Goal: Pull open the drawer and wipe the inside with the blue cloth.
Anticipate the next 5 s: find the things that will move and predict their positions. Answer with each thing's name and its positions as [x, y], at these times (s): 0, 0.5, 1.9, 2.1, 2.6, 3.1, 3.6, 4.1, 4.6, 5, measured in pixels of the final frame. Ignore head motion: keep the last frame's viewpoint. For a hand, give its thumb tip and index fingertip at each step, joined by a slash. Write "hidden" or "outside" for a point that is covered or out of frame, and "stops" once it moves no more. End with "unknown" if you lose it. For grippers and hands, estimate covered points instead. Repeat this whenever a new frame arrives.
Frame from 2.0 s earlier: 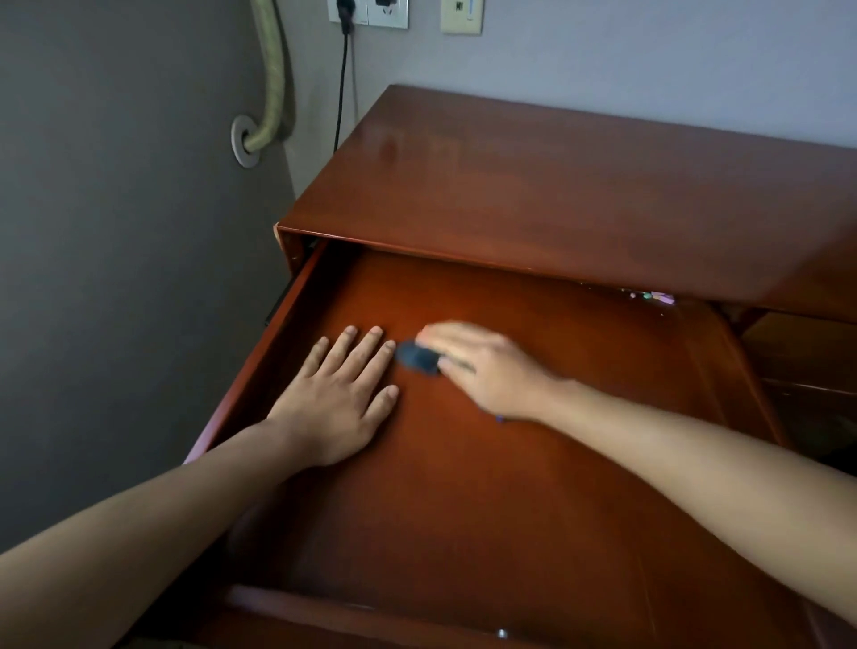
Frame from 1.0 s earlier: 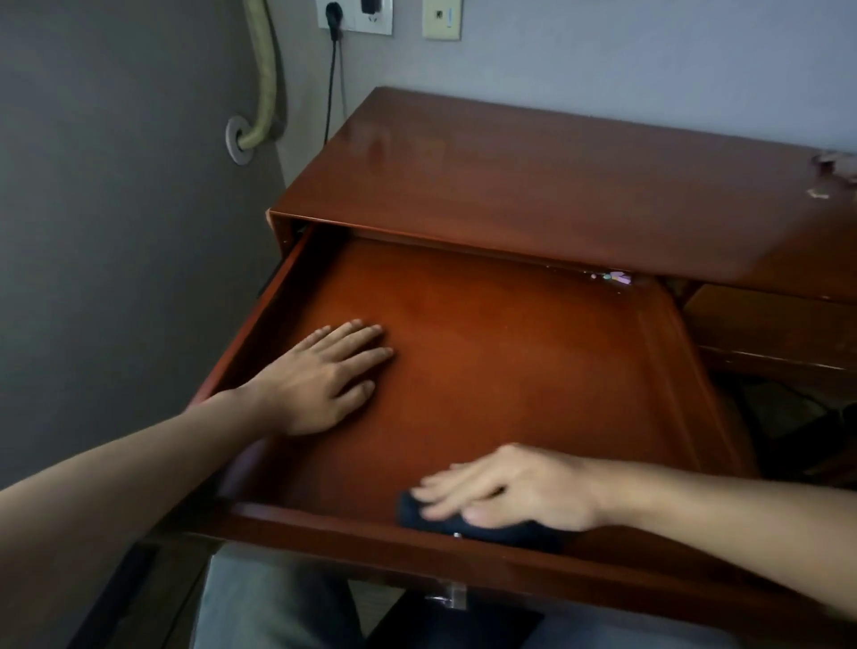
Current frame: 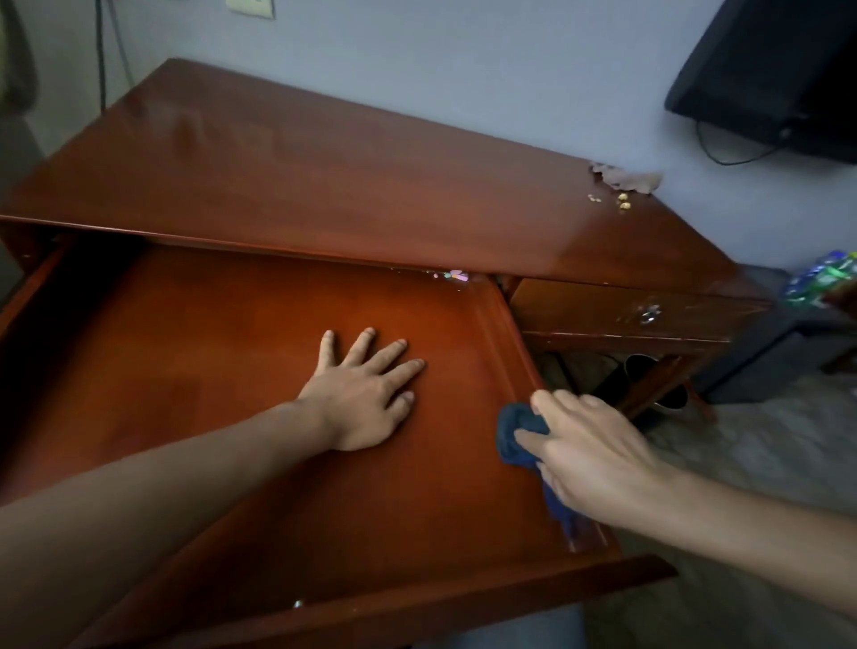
blue cloth: [528, 448] [474, 294] [514, 355] [537, 410] [514, 356] [561, 446] [498, 331] [561, 455] [608, 488] [526, 534]
wide wooden drawer with ring pull: [274, 428] [274, 428] [274, 428] [274, 428] [294, 399] [298, 395] [289, 430] [312, 401] [312, 401] [305, 388]
left hand: [417, 389]/[424, 349] [431, 386]/[431, 340] [432, 396]/[432, 348] [431, 397]/[433, 348] [426, 368]/[426, 326] [427, 363]/[427, 321] [433, 391]/[432, 344] [428, 374]/[428, 331] [423, 359]/[422, 320] [422, 348]/[422, 311]
right hand: [548, 474]/[536, 449] [488, 327]/[493, 299] [510, 373]/[538, 366] [528, 427]/[559, 428] [501, 374]/[517, 374] [549, 484]/[566, 475] [476, 343]/[481, 330] [561, 506]/[561, 528] [586, 437]/[584, 459] [450, 480]/[462, 491]

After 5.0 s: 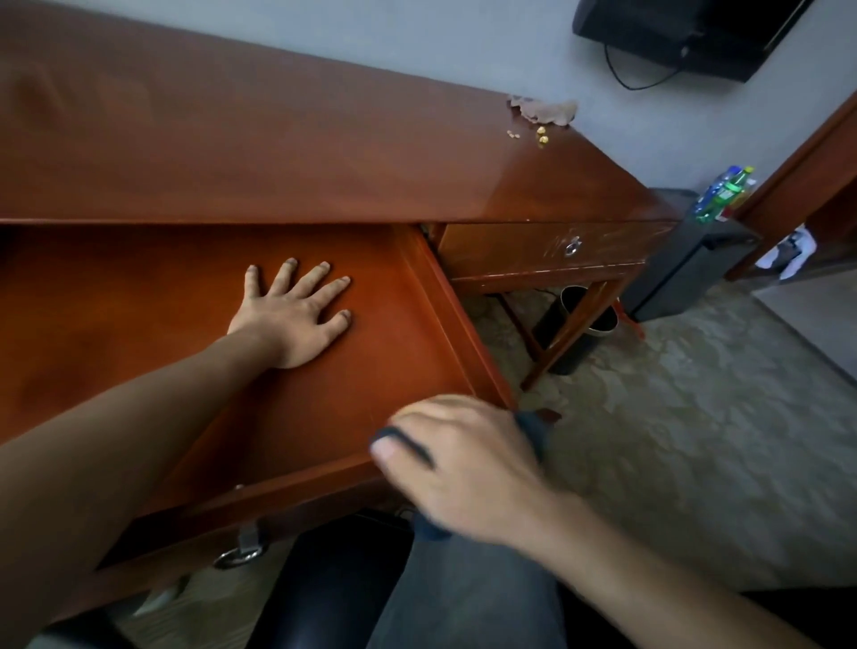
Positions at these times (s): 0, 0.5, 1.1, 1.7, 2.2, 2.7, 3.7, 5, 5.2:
blue cloth: [462, 466] [490, 429] [387, 469] outside [34, 627] outside outside outside outside
wide wooden drawer with ring pull: [221, 368] [216, 369] [216, 369] [248, 391] [233, 395] [217, 399] [203, 405] [245, 399] [241, 409]
left hand: [351, 309]/[346, 270] [346, 303]/[341, 268] [170, 442]/[171, 429] outside outside outside outside outside outside
right hand: [384, 432]/[401, 439] [502, 405]/[494, 396] [367, 473]/[379, 433] outside outside/[86, 599] outside outside outside outside

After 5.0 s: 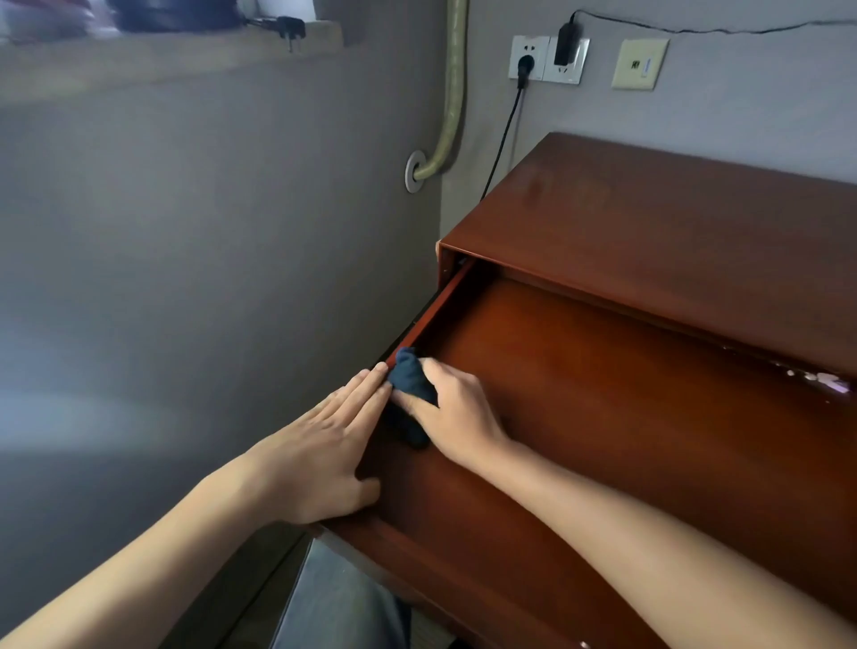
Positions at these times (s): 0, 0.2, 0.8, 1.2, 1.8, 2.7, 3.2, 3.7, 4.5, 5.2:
blue cloth: [410, 388] [448, 319] [437, 327] [406, 437] [429, 460] [449, 432] [470, 255] [537, 287] outside outside
wide wooden drawer with ring pull: [623, 475] [618, 481] [612, 472] [628, 487] [615, 490] [625, 490] [622, 439] [636, 425] [628, 411] [627, 382]
left hand: [385, 475]/[395, 368] [379, 481]/[396, 374] [383, 450]/[399, 355] [379, 428]/[393, 373] [351, 413]/[379, 389] [339, 484]/[393, 465] [488, 379]/[463, 399] [499, 368]/[478, 384] [680, 436]/[644, 376] [697, 429]/[675, 318]
right hand: [394, 392]/[406, 376] [447, 316]/[461, 316] [433, 350]/[448, 339] [416, 446]/[425, 430] [408, 442]/[399, 410] [444, 421]/[442, 383] [484, 275]/[500, 242] [569, 287]/[564, 260] outside outside

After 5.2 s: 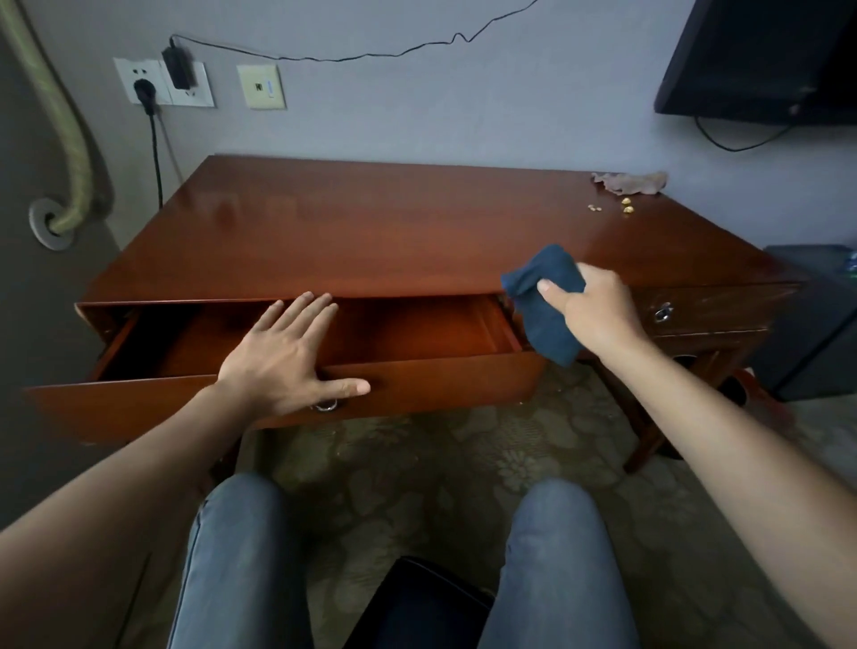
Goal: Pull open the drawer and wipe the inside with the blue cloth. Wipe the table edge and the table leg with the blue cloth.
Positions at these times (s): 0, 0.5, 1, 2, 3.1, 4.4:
blue cloth: [545, 304] [402, 262] [397, 272] [483, 346] [321, 379] [263, 351]
wide wooden drawer with ring pull: [315, 364] [317, 338] [313, 330] stops
left hand: [367, 376]/[334, 297] [352, 324]/[323, 280] [321, 305]/[319, 284] [356, 299]/[343, 266] [345, 314]/[341, 274] [257, 381]/[249, 353]
right hand: [540, 280]/[548, 284] [415, 274]/[433, 241] [407, 303]/[422, 257] [501, 359]/[496, 337] [323, 368]/[341, 338] [205, 271]/[221, 253]

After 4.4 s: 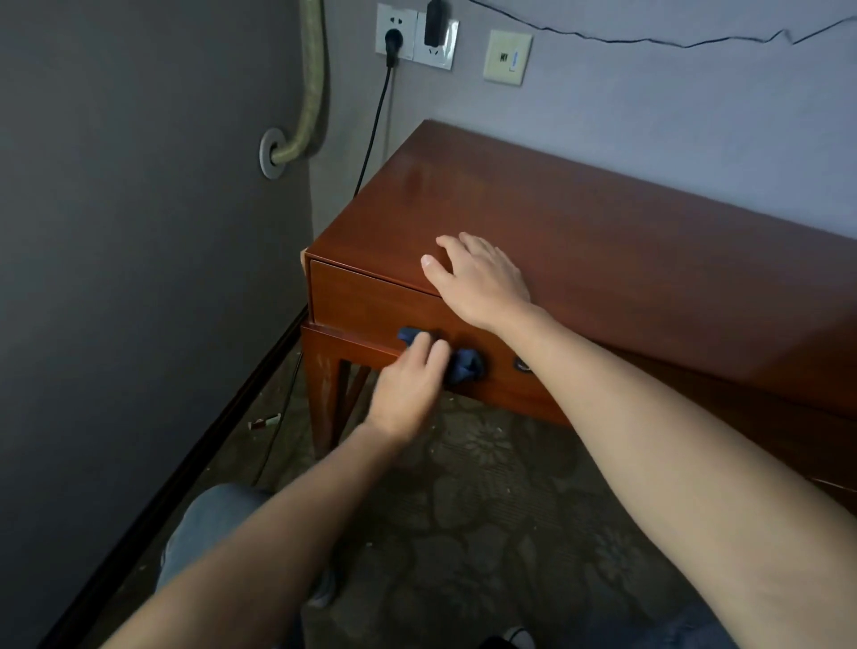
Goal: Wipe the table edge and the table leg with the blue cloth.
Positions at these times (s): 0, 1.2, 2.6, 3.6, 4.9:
blue cloth: [447, 356] [570, 412] [318, 395] [331, 440] hidden
left hand: [429, 384]/[436, 355] [575, 443]/[586, 427] [305, 397]/[301, 385] [326, 434]/[307, 439] unknown
right hand: [430, 255]/[441, 237] [502, 289]/[506, 261] [382, 314]/[416, 263] [388, 310]/[420, 263] unknown

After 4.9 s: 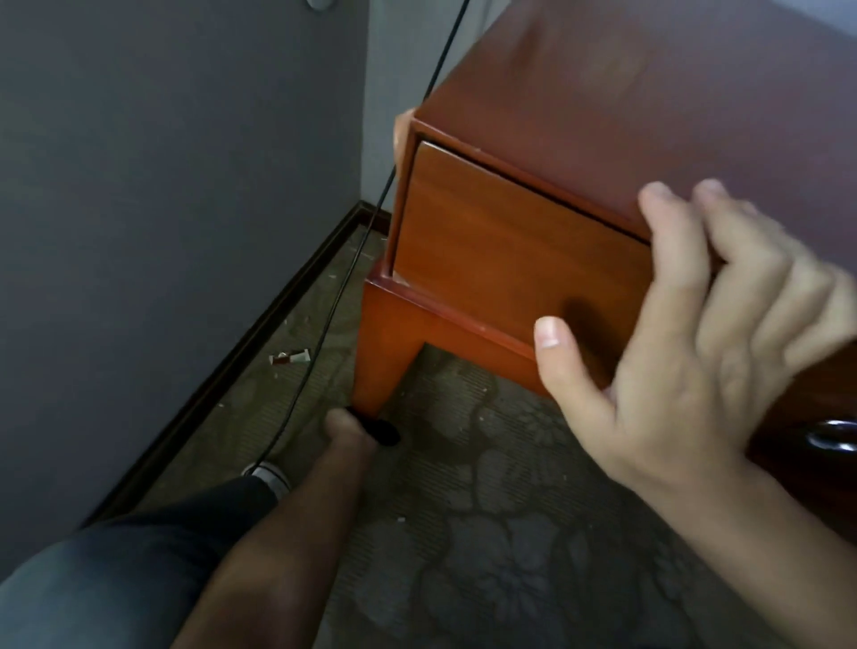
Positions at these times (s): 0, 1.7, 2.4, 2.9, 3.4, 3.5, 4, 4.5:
blue cloth: hidden [385, 415] [465, 324] [241, 297] [344, 330] [337, 353] [357, 283] [362, 305]

